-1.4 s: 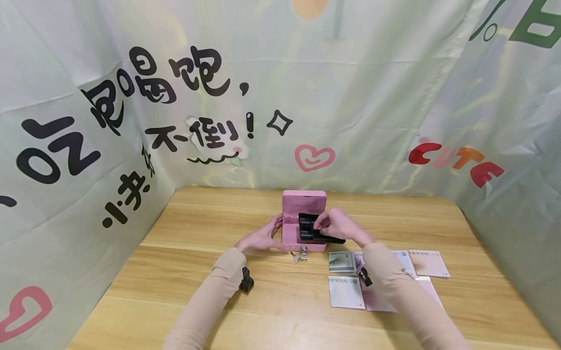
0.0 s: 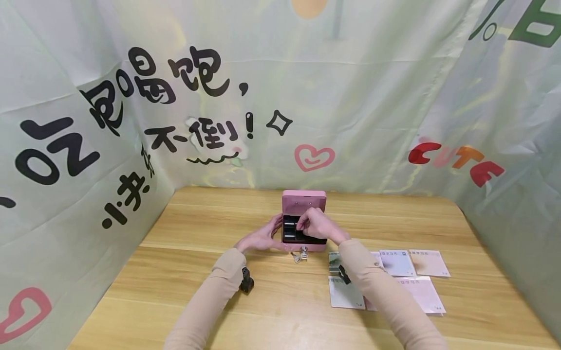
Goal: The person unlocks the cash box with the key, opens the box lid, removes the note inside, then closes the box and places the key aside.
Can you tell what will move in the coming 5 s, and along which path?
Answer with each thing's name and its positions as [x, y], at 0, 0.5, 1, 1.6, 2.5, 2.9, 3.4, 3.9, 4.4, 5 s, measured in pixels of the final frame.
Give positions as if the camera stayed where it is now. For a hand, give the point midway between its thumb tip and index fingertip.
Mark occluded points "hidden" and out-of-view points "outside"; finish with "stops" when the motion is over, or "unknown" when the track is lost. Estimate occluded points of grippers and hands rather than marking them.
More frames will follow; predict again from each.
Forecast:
left hand: [291, 232] [291, 231] [291, 232] [288, 226] [286, 202] [287, 204] [288, 213] [289, 223] [289, 230] [289, 234]
right hand: [308, 231] [308, 232] [305, 232] [309, 215] [328, 202] [330, 203] [330, 212] [331, 222] [331, 231] [330, 235]

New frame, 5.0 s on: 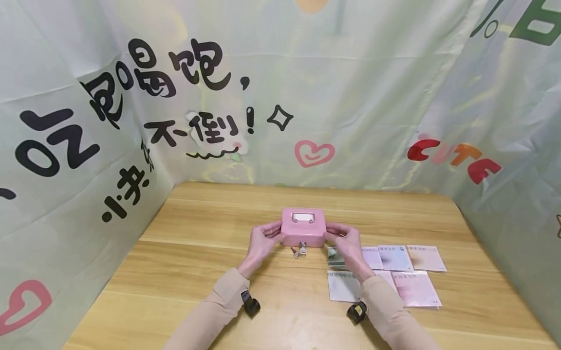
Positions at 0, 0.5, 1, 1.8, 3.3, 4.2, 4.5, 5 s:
left hand: [289, 230] [289, 225] [296, 219] stops
right hand: [330, 231] [331, 233] [320, 245] [313, 251] [307, 253] stops

